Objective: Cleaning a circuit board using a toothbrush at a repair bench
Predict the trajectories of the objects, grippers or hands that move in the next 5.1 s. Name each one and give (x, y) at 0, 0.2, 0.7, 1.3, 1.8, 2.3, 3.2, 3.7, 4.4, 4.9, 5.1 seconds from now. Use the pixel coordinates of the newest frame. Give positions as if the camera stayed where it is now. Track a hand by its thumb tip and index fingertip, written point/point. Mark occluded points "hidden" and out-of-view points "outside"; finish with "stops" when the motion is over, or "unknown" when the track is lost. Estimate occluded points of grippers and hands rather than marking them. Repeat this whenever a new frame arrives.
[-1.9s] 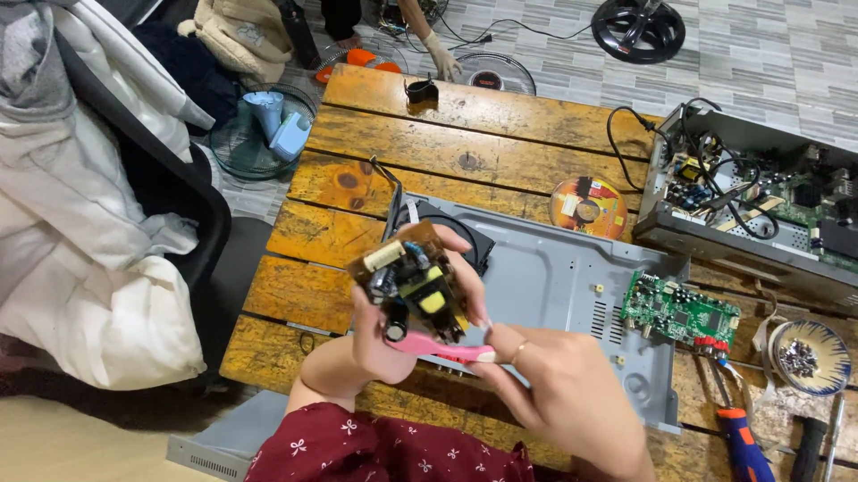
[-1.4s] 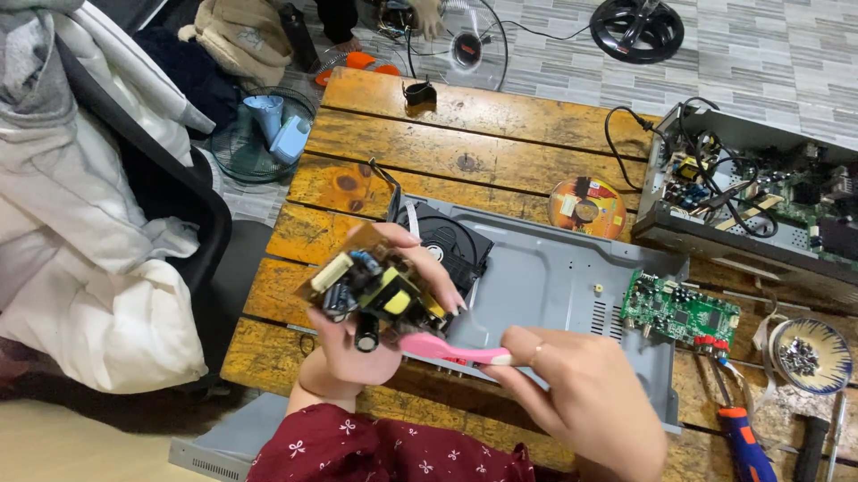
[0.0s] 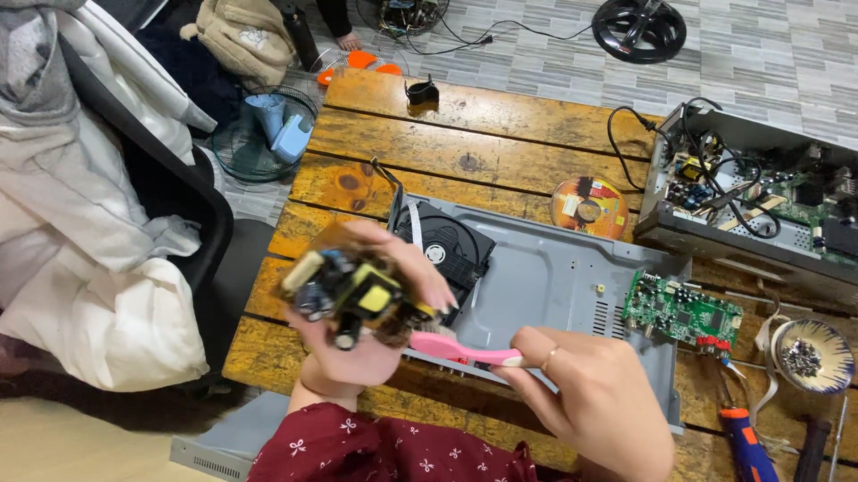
brown and green power supply circuit board: (357, 292) (401, 284) (374, 280) (399, 250) (403, 250) (414, 237) (368, 220) (376, 215) (412, 211) (454, 243) (467, 245)
pink toothbrush: (476, 355) (466, 350) (473, 347) (482, 328) (458, 323) (469, 306) (449, 294) (484, 282) (505, 287) (511, 286) (503, 289)
left hand: (284, 297)/(386, 248) (343, 302)/(440, 252) (308, 304)/(409, 239) (342, 243)/(430, 215) (345, 252)/(438, 220) (362, 226)/(449, 204) (308, 221)/(384, 179) (322, 192)/(406, 177) (370, 181)/(450, 177) (426, 208)/(503, 216) (444, 212)/(518, 227)
right hand: (504, 367)/(540, 377) (491, 363)/(524, 372) (497, 364)/(532, 375) (503, 349)/(536, 365) (476, 347)/(508, 356) (488, 331)/(517, 347) (465, 319)/(497, 340) (498, 302)/(531, 322) (518, 303)/(544, 323) (526, 295)/(541, 305) (518, 300)/(529, 291)

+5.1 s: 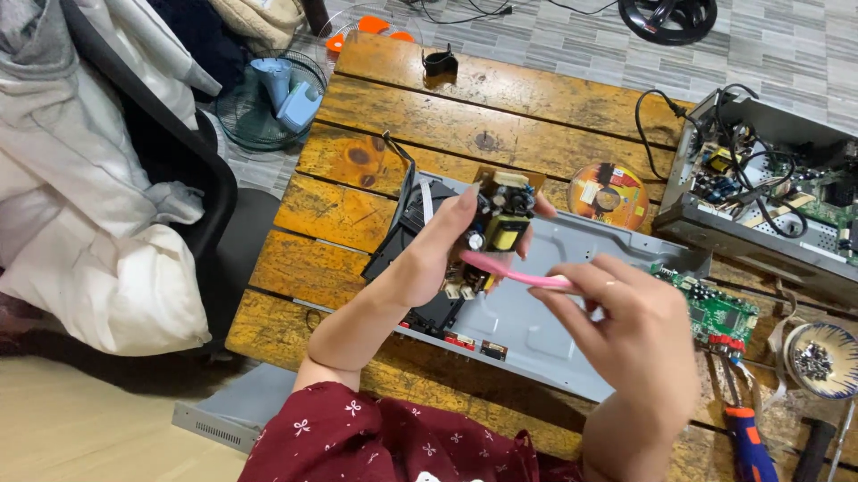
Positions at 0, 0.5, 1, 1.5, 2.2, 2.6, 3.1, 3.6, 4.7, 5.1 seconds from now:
brown and green power supply circuit board: (492, 230) (506, 242) (482, 233) (491, 220) (414, 237) (232, 324) (436, 318) (487, 273) (487, 228) (484, 226)
pink toothbrush: (523, 277) (515, 285) (530, 248) (507, 252) (588, 257) (740, 277) (663, 282) (602, 278) (491, 279) (506, 276)
left hand: (471, 194)/(546, 213) (490, 205)/(558, 229) (457, 200)/(526, 194) (458, 202)/(530, 188) (401, 244)/(441, 207) (229, 352)/(207, 292) (449, 349)/(449, 279) (515, 303)/(497, 238) (519, 261)/(487, 188) (493, 237)/(487, 184)
right hand: (538, 291)/(550, 281) (530, 298)/(546, 302) (538, 275)/(559, 314) (515, 282)/(525, 312) (587, 288)/(573, 330) (728, 304)/(682, 350) (651, 313)/(631, 351) (615, 328)/(621, 292) (516, 318)/(506, 288) (530, 323)/(523, 289)

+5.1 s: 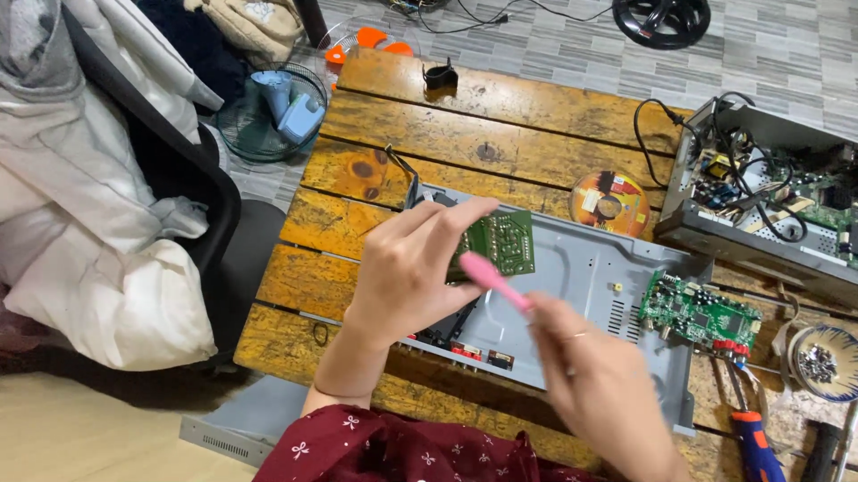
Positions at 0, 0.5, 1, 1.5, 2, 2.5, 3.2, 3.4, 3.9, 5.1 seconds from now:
brown and green power supply circuit board: (488, 246) (481, 249) (511, 276) (510, 270) (511, 265) (545, 294) (536, 230) (534, 224) (537, 220) (530, 227)
pink toothbrush: (509, 292) (561, 269) (552, 284) (527, 314) (559, 308) (606, 264) (624, 253) (523, 273) (542, 268) (646, 231)
left hand: (496, 255)/(489, 206) (513, 259)/(484, 206) (535, 298)/(522, 248) (533, 301)/(517, 239) (532, 280)/(517, 235) (563, 302)/(566, 258) (518, 239)/(495, 198) (532, 254)/(497, 191) (531, 251)/(480, 195) (497, 243)/(497, 203)
right hand: (535, 338)/(527, 304) (578, 315)/(575, 282) (576, 319)/(567, 283) (567, 354)/(545, 310) (593, 351)/(583, 307) (555, 311)/(568, 270) (621, 290)/(603, 286) (535, 314)/(540, 318) (556, 310)/(555, 308) (619, 263)/(602, 250)

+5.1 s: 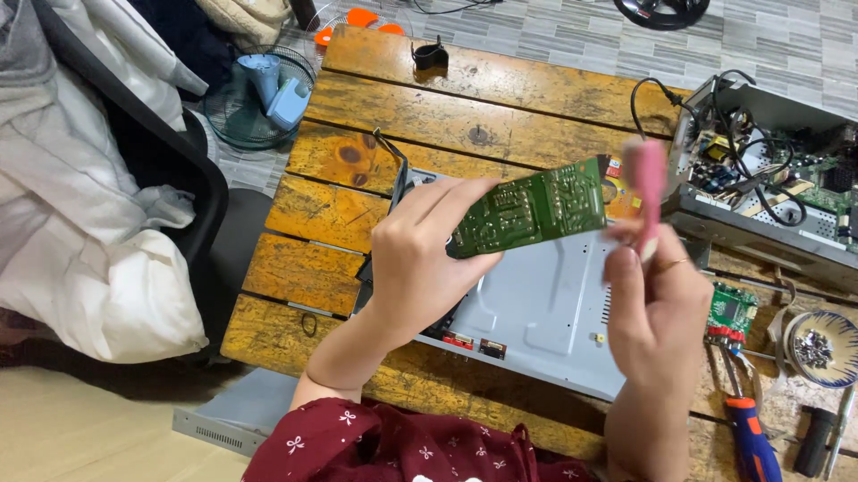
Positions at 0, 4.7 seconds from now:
brown and green power supply circuit board: (527, 209) (533, 239)
left hand: (492, 226)/(492, 182) (503, 252)/(511, 210)

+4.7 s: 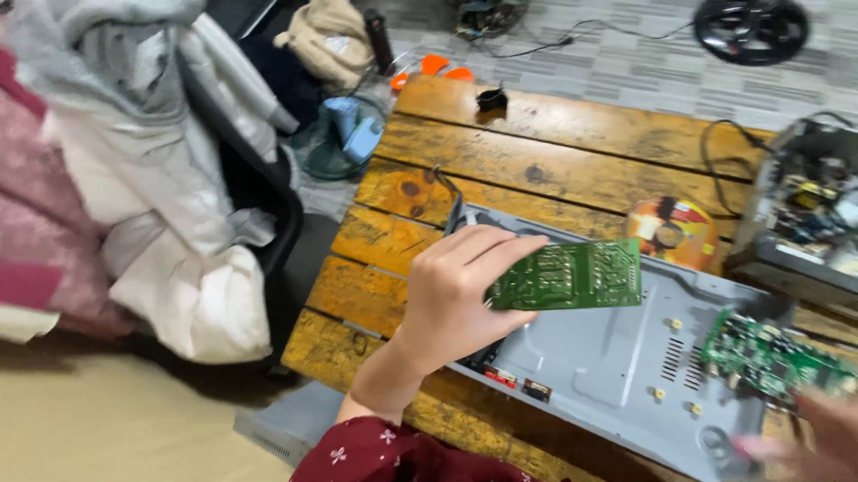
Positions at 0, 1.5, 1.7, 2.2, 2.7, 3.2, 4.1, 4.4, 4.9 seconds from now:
brown and green power supply circuit board: (563, 274) (583, 261) (575, 268) (594, 272) (568, 300) (551, 327) stops
pink toothbrush: hidden (561, 310) (657, 271) (549, 322) (789, 419) (636, 400) (562, 354) (562, 346) (539, 364)
left hand: (534, 285)/(541, 244) (573, 271)/(551, 239) (558, 273)/(550, 245) (571, 289)/(563, 250) (553, 349)/(553, 277) (518, 337)/(567, 338) (535, 328)/(555, 367) (536, 326)/(545, 372) (516, 323)/(540, 370)

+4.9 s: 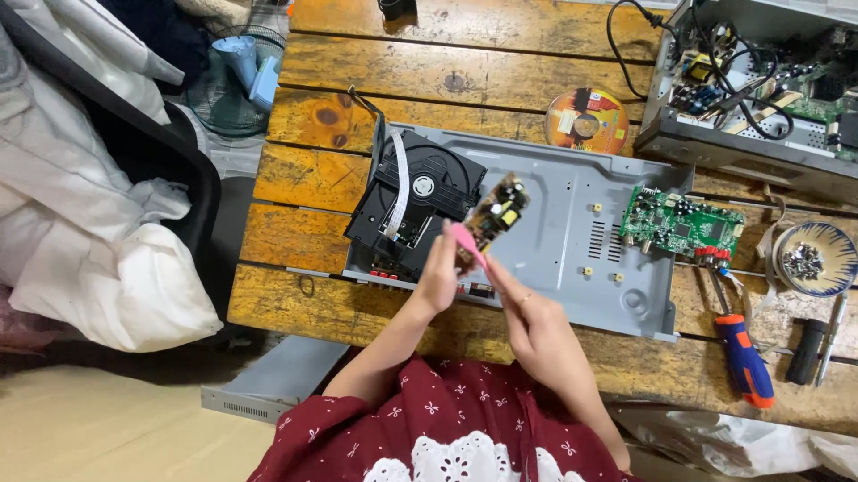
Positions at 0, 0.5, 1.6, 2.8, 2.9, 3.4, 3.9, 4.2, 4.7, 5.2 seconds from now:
brown and green power supply circuit board: (491, 221) (487, 223) (448, 205) (455, 227) (460, 229) (463, 231) (479, 236) (461, 224) (450, 211) (456, 205)
pink toothbrush: (477, 256) (480, 258) (514, 259) (555, 258) (516, 264) (502, 257) (489, 258) (477, 273) (451, 277) (468, 267)
left hand: (452, 225)/(482, 266) (443, 226)/(475, 247) (406, 210)/(445, 212) (420, 228)/(444, 248) (422, 229)/(452, 247) (419, 237)/(454, 246) (437, 243)/(470, 240) (418, 245)/(439, 220) (414, 232)/(449, 223) (437, 234)/(479, 224)
right hand: (513, 301)/(492, 260) (513, 302)/(493, 261) (537, 286)/(531, 292) (556, 277)/(542, 308) (537, 279)/(530, 314) (518, 279)/(529, 317) (503, 285)/(508, 324) (494, 297)/(503, 334) (473, 300)/(489, 324) (488, 292)/(498, 324)

